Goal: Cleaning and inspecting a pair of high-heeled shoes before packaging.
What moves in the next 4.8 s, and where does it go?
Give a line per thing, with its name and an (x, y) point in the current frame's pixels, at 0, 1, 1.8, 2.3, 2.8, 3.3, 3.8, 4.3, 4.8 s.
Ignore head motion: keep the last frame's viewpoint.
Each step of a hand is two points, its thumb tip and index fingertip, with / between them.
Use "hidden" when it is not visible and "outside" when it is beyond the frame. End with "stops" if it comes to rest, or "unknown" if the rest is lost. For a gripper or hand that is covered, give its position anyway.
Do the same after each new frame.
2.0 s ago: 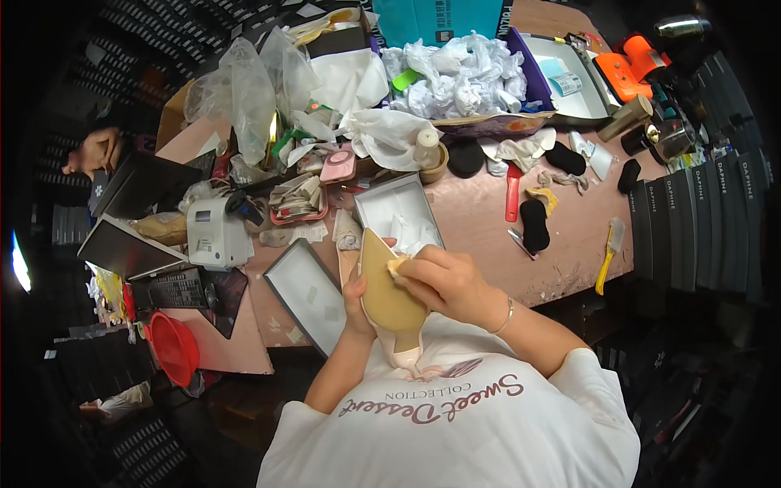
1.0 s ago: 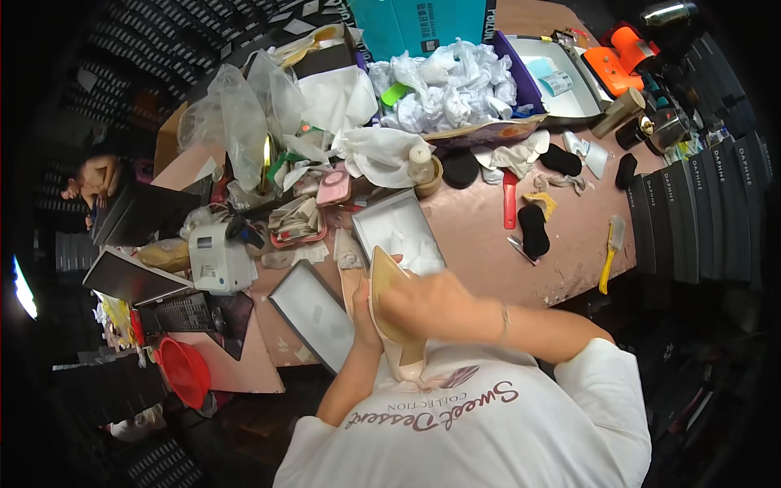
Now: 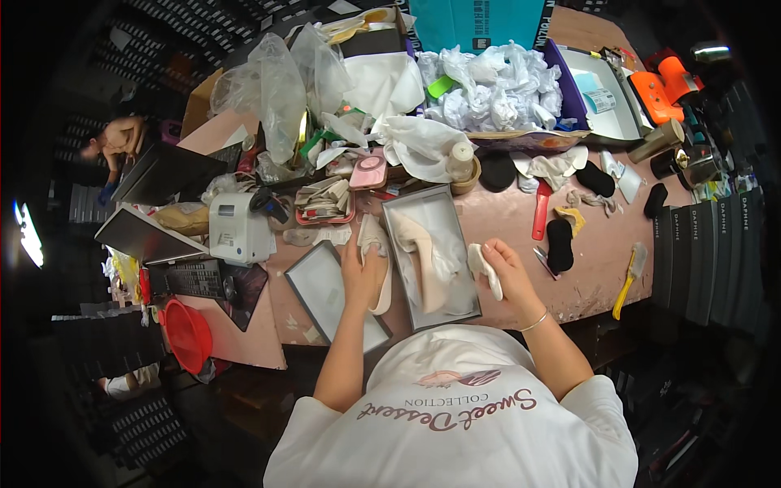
cream high-heeled shoe with tan sole: (375, 259) (427, 318) (407, 291) (421, 309) (454, 326) (427, 306) (435, 302) (455, 310) (487, 273)
yellowish rubber cleaning strip: (484, 268) (413, 236) (481, 271) (440, 290) (482, 306) (485, 303) (474, 338) (536, 341) (551, 315)
left hand: (376, 254)/(359, 238) (406, 273)/(444, 271) (374, 256)/(405, 225) (384, 282)/(406, 251) (413, 312)/(425, 270) (390, 270)/(417, 244) (399, 265)/(431, 253) (416, 283)/(441, 270) (455, 226)/(481, 208)
right hand: (483, 247)/(479, 257) (409, 221)/(410, 227) (474, 272)/(473, 264) (441, 306)/(449, 302) (488, 312)/(491, 305) (485, 314)/(489, 308) (471, 358)/(473, 345) (541, 342)/(542, 335) (552, 320)/(552, 311)

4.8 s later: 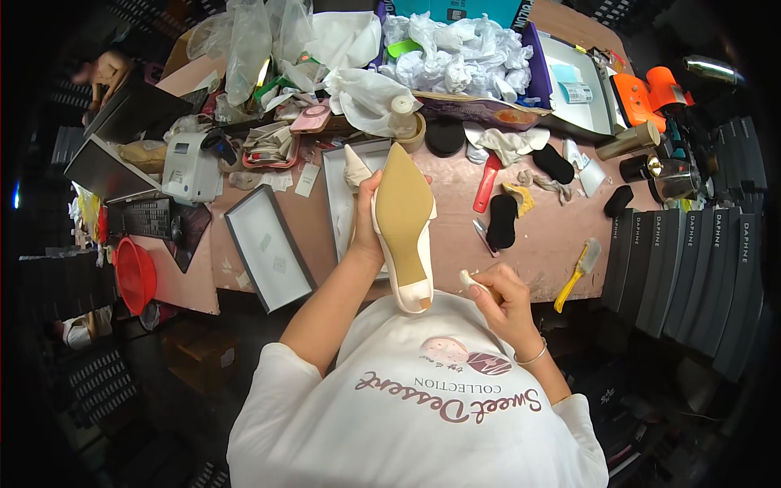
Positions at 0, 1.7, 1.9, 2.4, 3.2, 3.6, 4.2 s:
cream high-heeled shoe with tan sole: (405, 226) (436, 311) (439, 315) (445, 313) (456, 309) (505, 297) (466, 290)
yellowish rubber cleaning strip: (471, 283) (448, 301) (452, 304) (430, 305) (462, 286) (424, 291) (476, 250)
left hand: (377, 171)/(410, 160) (441, 312)/(450, 301) (444, 315)/(452, 300) (450, 315)/(454, 302) (437, 302)/(454, 289) (446, 311)/(447, 295) (426, 290)/(449, 271)
right hand: (471, 289)/(473, 279) (455, 320)/(450, 306) (454, 307)/(451, 295) (433, 311)/(439, 305) (454, 280)/(456, 279) (430, 288)/(434, 282) (468, 247)/(471, 243)

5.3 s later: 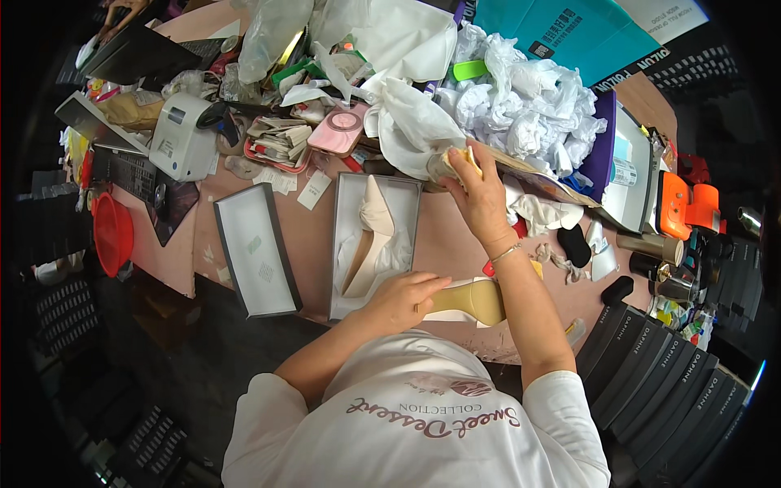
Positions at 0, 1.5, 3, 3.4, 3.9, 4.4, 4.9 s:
cream high-heeled shoe with tan sole: (372, 232) (372, 232) (378, 215) (330, 251) (403, 294) (402, 309) (407, 305)
cream high-heeled shoe with tan sole: (464, 301) (478, 396) (283, 260) stops
yellowish rubber cleaning strip: (459, 161) (431, 362) (446, 333) (460, 331) (402, 392) (455, 358) (440, 372)
left hand: (426, 298)/(447, 279) (436, 370)/(446, 356) (382, 251)/(367, 227) (345, 286)/(348, 249) (402, 335)/(418, 305) (404, 337)/(415, 317) (410, 338)/(420, 322)
right hand: (448, 176)/(451, 149) (437, 377)/(428, 363) (448, 339)/(450, 333) (460, 338)/(462, 332) (416, 400)/(413, 394) (459, 372)/(460, 362) (446, 391)/(443, 383)

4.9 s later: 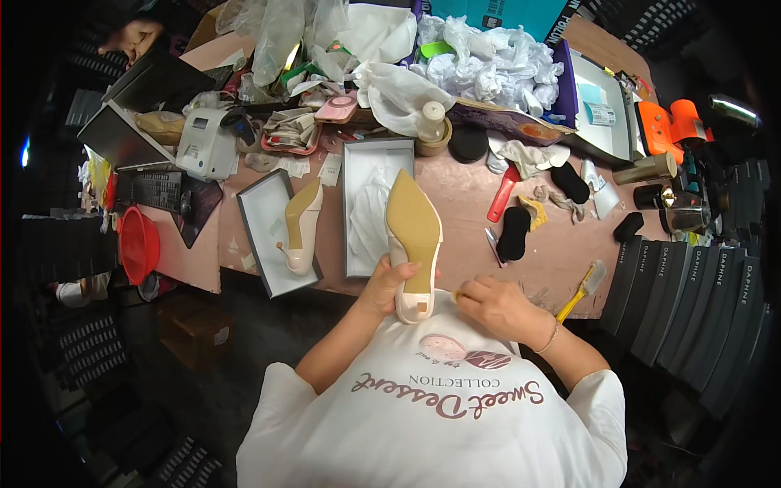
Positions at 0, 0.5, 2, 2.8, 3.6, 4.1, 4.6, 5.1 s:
cream high-heeled shoe with tan sole: (414, 240) (431, 248) (380, 213) (366, 200) (394, 204) (390, 216) (447, 207) (439, 208)
cream high-heeled shoe with tan sole: (301, 224) (301, 224) (301, 224) (301, 224) (301, 224) (310, 222) (394, 196) (386, 198)
yellowish rubber cleaning strip: (454, 296) (435, 320) (474, 266) (451, 280) hidden hidden hidden hidden
left hand: (420, 266)/(429, 256) (432, 274)/(439, 266) (392, 236)/(399, 213) (383, 220)/(389, 206) (397, 231)/(395, 214) (305, 246)/(295, 230) (386, 258)/(387, 236) (385, 260)/(382, 236)
right hand: (465, 319)/(459, 308) (440, 331)/(433, 317) (476, 283)/(476, 274) (456, 277)/(454, 271) (403, 279)/(397, 268) (396, 281)/(394, 276) (408, 282)/(405, 273) (404, 285)/(400, 275)

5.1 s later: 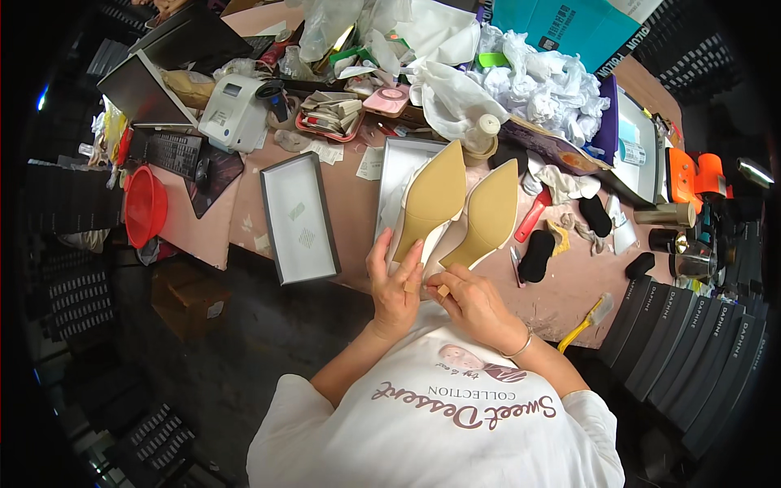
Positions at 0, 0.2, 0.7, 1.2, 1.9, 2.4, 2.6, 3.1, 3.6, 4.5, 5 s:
cream high-heeled shoe with tan sole: (482, 223) (465, 216) (421, 193) stops
cream high-heeled shoe with tan sole: (430, 204) (409, 200) (443, 226) (449, 267) (437, 275) (445, 273) (448, 274) stops
yellowish rubber cleaning strip: hidden hidden (474, 288) (501, 321) (470, 245) (483, 254) (488, 291) (495, 275) (480, 241) hidden hidden
left hand: (418, 267)/(421, 243) (398, 260)/(398, 237) (412, 290)/(413, 266) (430, 225)/(478, 218) (406, 254)/(443, 229) (417, 249)/(449, 225) (420, 251)/(453, 222) (415, 247)/(454, 224) (422, 250)/(459, 228) (419, 239)/(461, 228) (426, 240)/(465, 229)
right hand: (436, 295)/(433, 285) (425, 290)/(421, 280) (450, 256)/(435, 243) (467, 292)/(451, 280) (462, 275)/(465, 266) (470, 276)/(476, 268) (475, 285)/(481, 278) (474, 284)/(483, 277) (468, 268)/(476, 260) (451, 282)/(454, 275) (454, 267)/(462, 261)

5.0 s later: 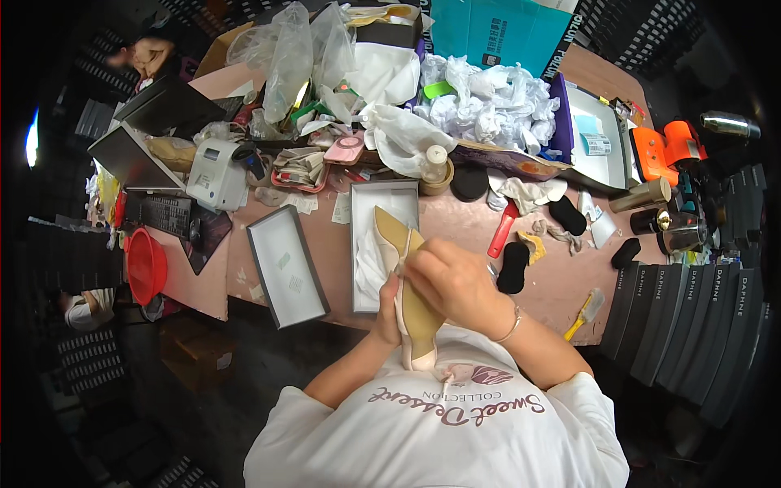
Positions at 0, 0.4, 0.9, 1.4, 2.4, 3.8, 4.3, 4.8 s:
cream high-heeled shoe with tan sole: (416, 305) (411, 293) (407, 300) (407, 303) (393, 267) (415, 287) (394, 297) (398, 291)
yellowish rubber cleaning strip: hidden (472, 239) (423, 288) (431, 295) (463, 246) (459, 220) stops
white wiping cloth: (532, 194) (532, 194) (532, 194) (532, 194) (532, 194) (472, 278) (447, 285) (454, 283)
left hand: (389, 273)/(429, 258) (367, 269)/(410, 246) (371, 276)/(410, 252) (369, 277)/(411, 256) (354, 236)/(396, 239) (383, 252)/(427, 248) (357, 257)/(414, 251) (364, 256)/(418, 250)
right hand: (412, 293)/(418, 287) (460, 242)/(466, 235) (430, 302)/(426, 285) (435, 315)/(434, 300) (457, 230)/(457, 228) (485, 278)/(481, 265) (463, 331)/(470, 319) (469, 283)/(472, 279)

